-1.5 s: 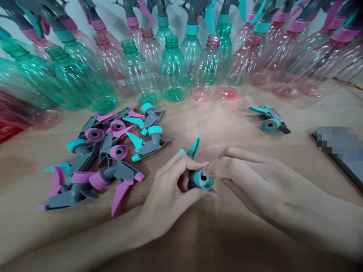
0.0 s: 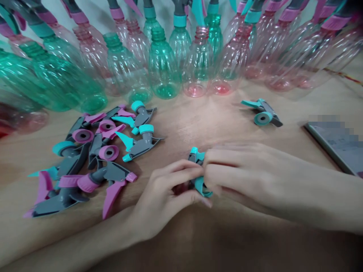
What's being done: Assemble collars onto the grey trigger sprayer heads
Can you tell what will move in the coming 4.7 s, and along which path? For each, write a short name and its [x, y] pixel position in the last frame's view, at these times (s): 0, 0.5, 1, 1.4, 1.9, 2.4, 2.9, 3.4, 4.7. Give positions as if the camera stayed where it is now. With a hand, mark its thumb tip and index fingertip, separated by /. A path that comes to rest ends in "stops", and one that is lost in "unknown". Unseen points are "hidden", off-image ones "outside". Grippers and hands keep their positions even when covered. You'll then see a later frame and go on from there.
grey sprayer head with teal collar: [198, 174] [198, 176] [196, 174] [196, 173] [194, 173] [193, 171] [192, 167] [194, 168] [199, 179]
left hand: [211, 193]/[208, 203] [214, 200]/[210, 199] [209, 193]/[209, 180] [201, 189]/[204, 187] [202, 189]/[200, 189] [202, 186]/[203, 178] [208, 191]/[200, 164] [205, 190]/[200, 169] [209, 206]/[214, 200]
right hand: [212, 181]/[217, 199] [218, 187]/[222, 197] [211, 193]/[228, 185] [219, 191]/[227, 194] [218, 187]/[223, 202] [212, 183]/[220, 200] [212, 178]/[206, 179] [209, 178]/[204, 193] [219, 187]/[210, 195]

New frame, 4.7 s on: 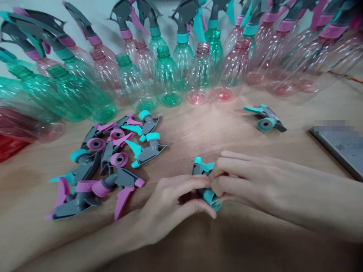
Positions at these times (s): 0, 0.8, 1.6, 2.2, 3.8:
grey sprayer head with teal collar: [204, 185] [199, 178] [198, 178] [198, 179] [194, 175]
left hand: [215, 211]/[219, 205] [212, 201]/[206, 177] [214, 201]/[205, 180] [215, 203]/[205, 181] [212, 196]/[202, 178]
right hand: [224, 193]/[215, 201] [232, 181]/[221, 190] [218, 187]/[217, 195] [221, 187]/[207, 189] [210, 185]/[206, 187]

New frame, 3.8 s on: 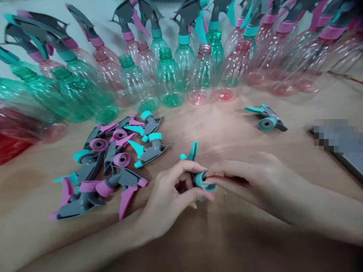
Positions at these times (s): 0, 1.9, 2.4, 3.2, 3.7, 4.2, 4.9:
grey sprayer head with teal collar: [197, 174] [291, 145] stops
grey sprayer head with pink collar: [125, 180] [125, 180] [125, 180] [183, 209] [202, 211] [194, 213] [190, 213]
white gasket ring: hidden hidden hidden [185, 218] [201, 200] [193, 207] hidden
left hand: [216, 195]/[205, 177] [181, 229]/[190, 220] [114, 197]/[106, 187] [195, 236]/[197, 213] [212, 211]/[205, 194] [194, 217]/[199, 185] [195, 216]/[194, 206]
right hand: [214, 183]/[209, 186] [260, 204]/[245, 189] [179, 228]/[177, 211] outside/[191, 246] [207, 222]/[212, 214] unknown

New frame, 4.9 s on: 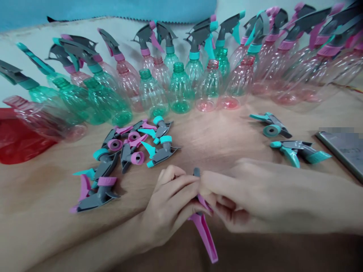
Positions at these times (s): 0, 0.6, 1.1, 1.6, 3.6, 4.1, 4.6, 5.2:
grey sprayer head with pink collar: [200, 208] [200, 201] [195, 190] [196, 192] [194, 192] [194, 190] [194, 191] [196, 195]
left hand: [205, 209]/[204, 202] [208, 201]/[204, 185] [201, 189]/[198, 169] [202, 194]/[201, 172] [203, 193]/[203, 173] [201, 189]/[201, 169] [204, 193]/[201, 172] [207, 197]/[204, 176]
right hand: [220, 196]/[227, 209] [211, 205]/[216, 193] [207, 197]/[220, 213] [203, 190]/[217, 201] unknown

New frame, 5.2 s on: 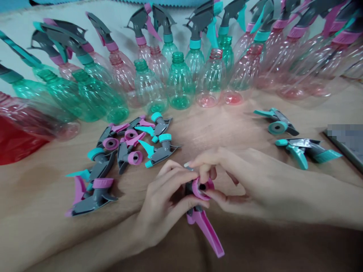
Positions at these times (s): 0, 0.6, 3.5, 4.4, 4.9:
grey sprayer head with pink collar: [197, 199] [198, 199] hidden [358, 176] [358, 176]
grey sprayer head with pink collar: [92, 200] [92, 200] outside [241, 182] [229, 163]
white gasket ring: hidden hidden hidden [232, 171] [221, 161]
left hand: [210, 201]/[207, 180] [207, 201]/[204, 182] [150, 260]/[131, 221] [233, 178]/[236, 162] [221, 170]/[225, 144]
right hand: [214, 192]/[190, 173] [204, 191]/[195, 182] [212, 222]/[216, 209] [281, 197]/[286, 189] [240, 172]/[248, 181]

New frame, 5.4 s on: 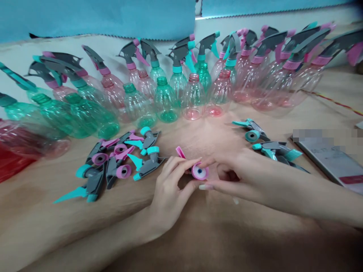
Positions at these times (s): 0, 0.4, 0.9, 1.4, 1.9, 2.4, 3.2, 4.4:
white gasket ring: [200, 172] [202, 174] [205, 179] [207, 176] [203, 172] [207, 173] [202, 173] hidden
left hand: [198, 176]/[201, 163] [198, 176]/[202, 168] [196, 177]/[203, 170] [202, 180]/[206, 168] [205, 182]/[206, 168] [207, 183]/[207, 167] [204, 181]/[206, 169] [201, 178]/[203, 168]
right hand: [202, 184]/[216, 190] [205, 182]/[210, 180] [203, 184]/[207, 182] [213, 177]/[216, 181] [208, 171]/[214, 176] [213, 173]/[206, 175] [211, 173]/[207, 178] [205, 172]/[201, 171]

